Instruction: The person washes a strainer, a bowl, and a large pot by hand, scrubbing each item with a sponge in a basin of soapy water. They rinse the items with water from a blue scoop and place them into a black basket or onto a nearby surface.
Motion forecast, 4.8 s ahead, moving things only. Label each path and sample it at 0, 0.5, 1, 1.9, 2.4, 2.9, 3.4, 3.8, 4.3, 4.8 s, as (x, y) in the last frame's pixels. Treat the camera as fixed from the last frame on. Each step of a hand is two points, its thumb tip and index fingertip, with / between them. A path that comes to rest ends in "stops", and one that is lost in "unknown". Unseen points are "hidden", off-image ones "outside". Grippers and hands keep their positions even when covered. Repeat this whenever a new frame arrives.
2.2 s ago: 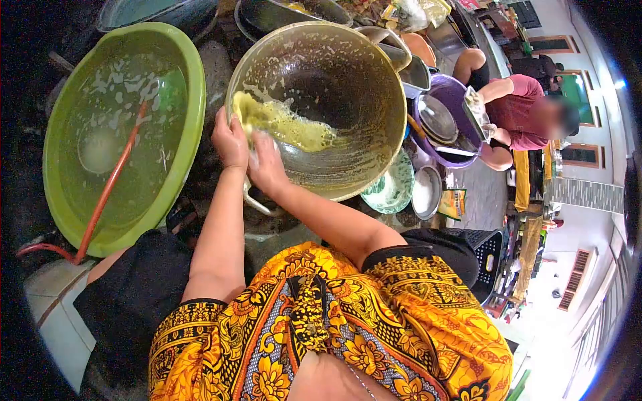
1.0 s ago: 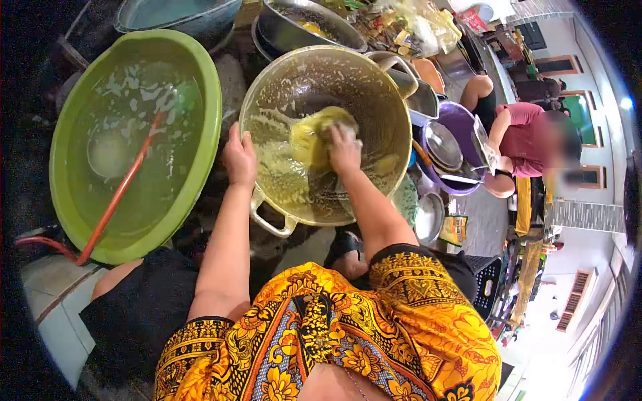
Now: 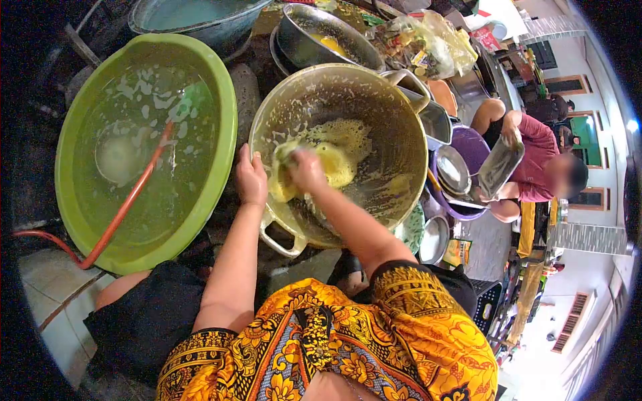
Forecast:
large two-handled metal pot: (338, 155) (338, 155) (336, 151) (337, 151) (336, 150) (335, 152) (335, 146) (346, 143) (346, 147) (357, 159)
soapy scouring sponge: (295, 158) (301, 165) (294, 152) (306, 145) (300, 149) (344, 157) (401, 111) (299, 151) (411, 135) (291, 184)
left hand: (257, 154)/(249, 144) (257, 153)/(247, 144) (257, 151)/(247, 143) (257, 152)/(250, 143) (258, 150)/(252, 143) (259, 145)/(252, 137) (260, 142)/(255, 131) (265, 139)/(260, 130) (266, 139)/(262, 130) (274, 143)/(268, 138)
right hand: (295, 162)/(295, 149) (294, 172)/(293, 166) (290, 158)/(288, 146) (307, 140)/(311, 133) (296, 156)/(297, 147) (322, 166)/(339, 147) (379, 113)/(400, 101) (290, 154)/(305, 142) (392, 142)/(402, 121) (289, 193)/(294, 176)

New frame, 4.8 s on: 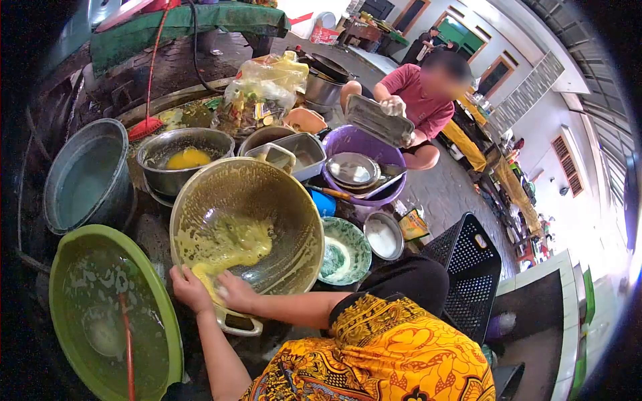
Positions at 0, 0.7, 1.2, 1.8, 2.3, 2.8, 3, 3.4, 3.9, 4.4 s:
large two-handled metal pot: (247, 236) (246, 238) (248, 239) (248, 237) (244, 235) (235, 234) (243, 236) (253, 248) (271, 269) (263, 266)
soapy scouring sponge: (221, 286) (224, 289) (295, 249) (244, 210) (196, 250) (276, 225) (244, 288) (308, 259) (352, 224) (362, 205)
left hand: (184, 267)/(180, 266) (184, 270)/(182, 270) (187, 273)/(185, 274) (190, 275)/(187, 274) (184, 266)/(178, 261) (178, 269)/(174, 265) (184, 272)/(180, 270) (196, 290)/(187, 287) (277, 315)/(265, 313) (286, 341)/(279, 332)
right hand: (224, 293)/(219, 279) (229, 300)/(230, 285) (278, 266)/(281, 260) (240, 224)/(236, 208) (195, 261)/(191, 237) (264, 242)/(261, 225) (243, 298)/(243, 282) (304, 279)/(302, 267) (351, 219)/(338, 225) (364, 189)/(347, 195)

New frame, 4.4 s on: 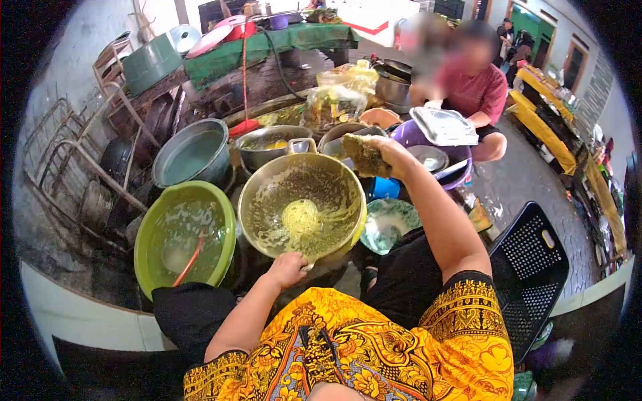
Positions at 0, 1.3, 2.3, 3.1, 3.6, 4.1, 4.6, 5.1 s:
large two-handled metal pot: (302, 208) (324, 156) (299, 144) (287, 144) (282, 143) (277, 146) (279, 143) (287, 145)
soapy scouring sponge: (365, 155) (355, 96) (272, 126) (266, 144) (270, 168) (272, 118) (288, 90) (291, 89)
left hand: (306, 275)/(304, 267) (296, 121)/(292, 131) (240, 125)/(247, 125) (231, 130)/(237, 132) (223, 135)/(229, 138) (220, 134)/(225, 142) (223, 134)/(221, 150) (225, 139)/(227, 154)
right hand: (363, 142)/(353, 148) (368, 87)/(359, 81) (266, 142)/(264, 120) (270, 162)/(252, 146) (280, 186)/(258, 187) (261, 135)/(263, 120) (278, 92)/(287, 84) (284, 94)/(291, 88)

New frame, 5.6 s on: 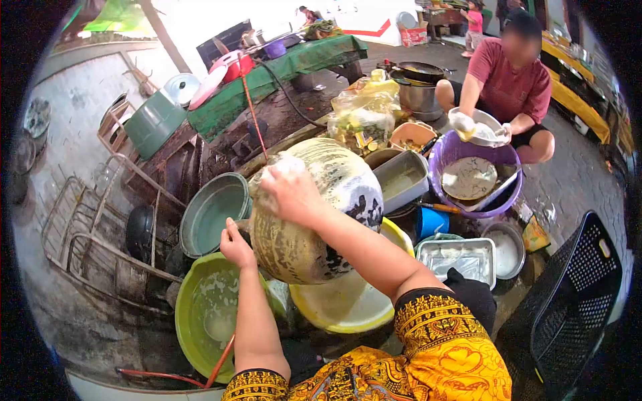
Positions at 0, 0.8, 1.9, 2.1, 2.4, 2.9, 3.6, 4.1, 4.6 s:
large two-handled metal pot: (316, 211) (302, 215) (303, 214) (309, 210) (321, 201) (334, 195) (343, 208) (334, 201) (336, 199)
soapy scouring sponge: (280, 172) (328, 168) (326, 176) (362, 171) (386, 202) (305, 191) (376, 186) (324, 223) (402, 222)
left hand: (228, 219)/(238, 236) (219, 226)/(231, 236) (226, 228)/(232, 235) (234, 232)/(239, 237) (252, 228)/(258, 231) (267, 223)/(276, 223) (282, 223)/(289, 228) (263, 215)/(273, 212) (268, 214)/(280, 211)
right hand: (269, 192)/(273, 179) (317, 176)/(326, 167) (328, 183)/(336, 171) (359, 172)/(363, 173) (382, 203)/(389, 199) (295, 208)/(291, 196) (359, 186)/(369, 173) (310, 241)/(307, 221) (396, 220)/(410, 215)

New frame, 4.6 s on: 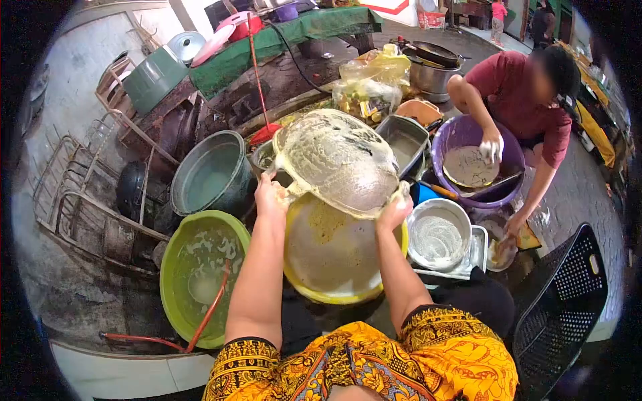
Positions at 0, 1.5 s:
large two-handled metal pot: (335, 163) (349, 176)
left hand: (263, 172)/(276, 170) (276, 173)/(284, 175)
right hand: (394, 193)/(408, 189) (402, 153)/(402, 159)

